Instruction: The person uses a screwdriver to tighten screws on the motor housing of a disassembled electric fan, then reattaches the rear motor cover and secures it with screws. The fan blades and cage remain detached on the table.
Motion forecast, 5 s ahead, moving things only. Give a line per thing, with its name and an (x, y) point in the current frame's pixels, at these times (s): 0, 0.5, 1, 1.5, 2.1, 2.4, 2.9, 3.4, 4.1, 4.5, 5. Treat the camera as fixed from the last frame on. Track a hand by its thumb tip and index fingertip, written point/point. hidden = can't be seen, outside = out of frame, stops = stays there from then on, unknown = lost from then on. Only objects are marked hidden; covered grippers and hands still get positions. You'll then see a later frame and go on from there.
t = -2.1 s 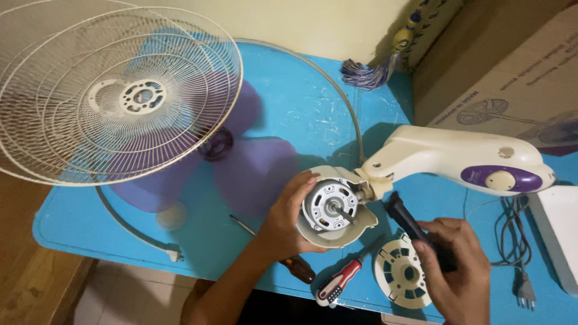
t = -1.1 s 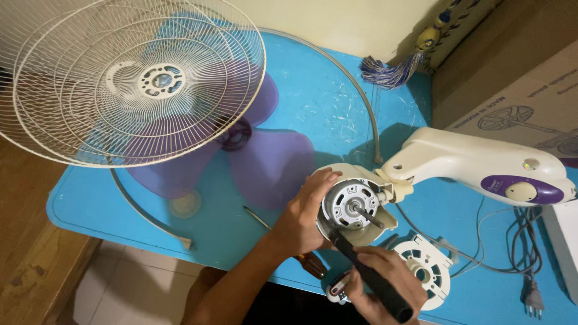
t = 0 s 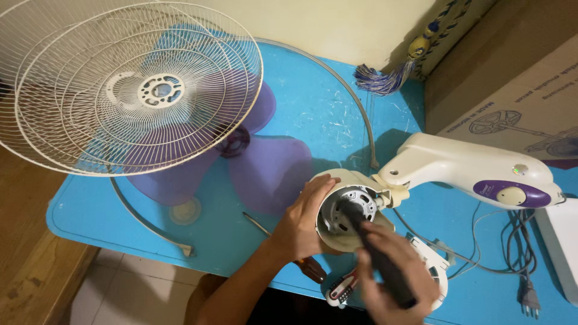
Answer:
black cleaning brush with tubular handle: (377, 254) (398, 221) (433, 236) (407, 244) (375, 267) (367, 263) (367, 263) (352, 262) (344, 259) (370, 264) (372, 263)
left hand: (350, 246)/(330, 181) (347, 250)/(332, 183) (347, 249)/(328, 181) (347, 248)/(329, 183) (348, 244)/(328, 184) (347, 242)/(328, 181) (349, 248)/(330, 185) (349, 241)/(332, 184) (344, 229)/(331, 184) (352, 244)/(331, 186) (351, 244)/(332, 187)
right hand: (356, 246)/(374, 235) (385, 224)/(392, 208) (420, 234)/(430, 225) (395, 237)/(405, 233) (360, 262)/(368, 253) (347, 260)/(361, 244) (351, 254)/(363, 244) (337, 258)/(345, 243) (326, 252)/(343, 240) (354, 247)/(369, 244) (353, 250)/(370, 245)

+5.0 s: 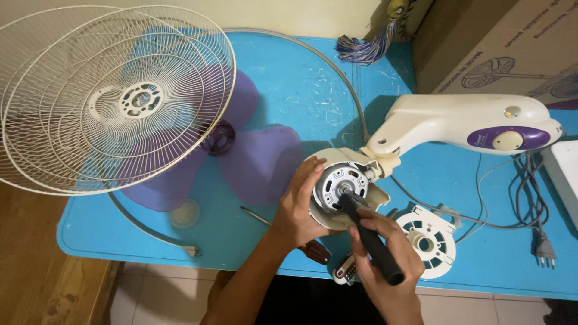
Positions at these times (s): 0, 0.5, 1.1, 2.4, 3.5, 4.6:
black cleaning brush with tubular handle: (371, 239) (398, 220) (376, 244) (420, 231) (373, 249) (341, 234)
left hand: (350, 223)/(320, 168) (349, 222)/(320, 168) (350, 222)/(321, 167) (352, 226)/(325, 172) (348, 221)/(324, 172) (337, 206)/(316, 163)
right hand: (350, 228)/(367, 222) (379, 208)/(393, 202) (357, 233)/(368, 225) (401, 230)/(409, 215) (352, 246)/(367, 233) (324, 225)/(340, 220)

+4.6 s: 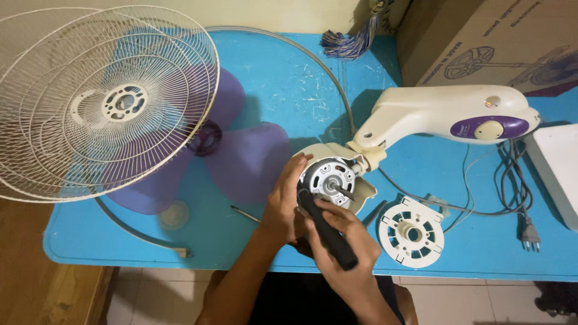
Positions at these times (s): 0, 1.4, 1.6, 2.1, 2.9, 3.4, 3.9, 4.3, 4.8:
black cleaning brush with tubular handle: (327, 230) (367, 201) (390, 215) (374, 201) (378, 191) (370, 195) (396, 213) (379, 199) (375, 210)
left hand: (323, 202)/(301, 159) (337, 221)/(299, 160) stops
right hand: (310, 222)/(326, 216) (355, 197)/(366, 182) (375, 199)/(389, 193) (354, 194)/(364, 178) (359, 189)/(369, 173) (355, 198)/(360, 179) (371, 198)/(388, 197) (359, 185)/(377, 183) (357, 200)/(377, 197)

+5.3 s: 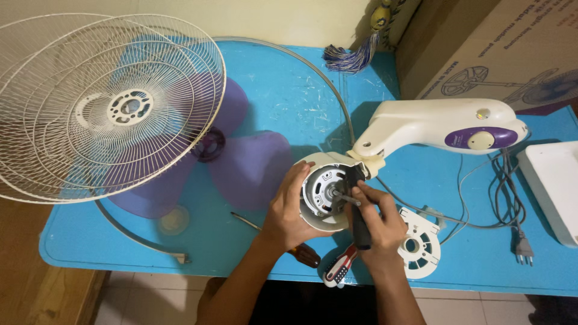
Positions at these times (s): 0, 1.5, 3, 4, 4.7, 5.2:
black cleaning brush with tubular handle: (358, 207) (386, 220) (361, 241) (329, 226) (338, 218) (329, 214)
left hand: (339, 225)/(305, 168) (339, 228)/(309, 169) (344, 226)/(314, 174) (324, 202)/(306, 166) (332, 211)/(305, 167) (328, 203)/(305, 164)
right hand: (348, 202)/(356, 187) (382, 211)/(382, 198) (356, 242)/(353, 227) (314, 225)/(328, 215) (319, 210)/(340, 206) (317, 203)/(335, 202)

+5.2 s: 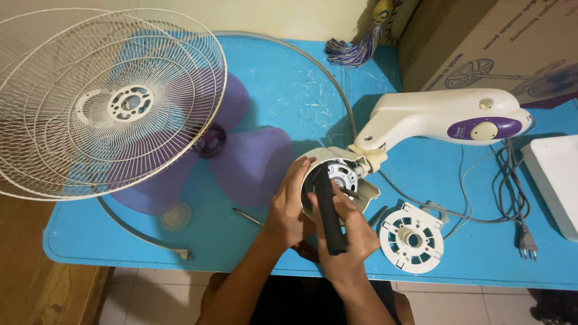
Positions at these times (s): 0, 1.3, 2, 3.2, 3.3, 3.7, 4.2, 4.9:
black cleaning brush with tubular handle: (329, 210) (332, 226) (389, 209) (411, 218) (425, 225) (427, 222) (397, 215) (394, 198)
left hand: (327, 199)/(303, 161) (324, 201)/(295, 157) (339, 221)/(299, 164) (337, 222)/(298, 161) (337, 221)/(299, 161) (339, 225)/(308, 166) (344, 225)/(315, 170) (344, 226)/(319, 173)
right hand: (316, 200)/(334, 198) (316, 224)/(327, 212) (366, 195)/(379, 186) (390, 202)/(415, 199) (400, 207)/(427, 206) (402, 214)/(418, 204) (380, 213)/(387, 198) (398, 214)/(402, 197)

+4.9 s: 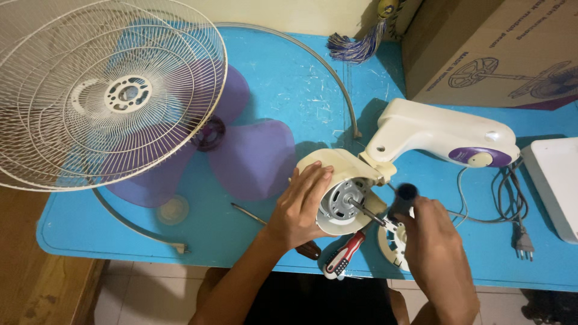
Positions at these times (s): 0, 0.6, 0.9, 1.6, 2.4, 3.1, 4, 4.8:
black cleaning brush with tubular handle: (403, 200) (376, 205) (373, 205) (383, 200) (386, 196) (383, 200) (395, 222) (359, 250)
left hand: (350, 226)/(327, 172) (351, 226)/(330, 174) (352, 226)/(332, 174) (349, 227)/(333, 176) (348, 230)/(345, 190) stops
right hand: (407, 216)/(411, 199) (393, 216)/(384, 194) (389, 211)/(379, 193) (389, 213)/(383, 191) (382, 209)/(388, 195) (389, 212)/(390, 191) (382, 227)/(388, 213) (341, 241)/(352, 231)

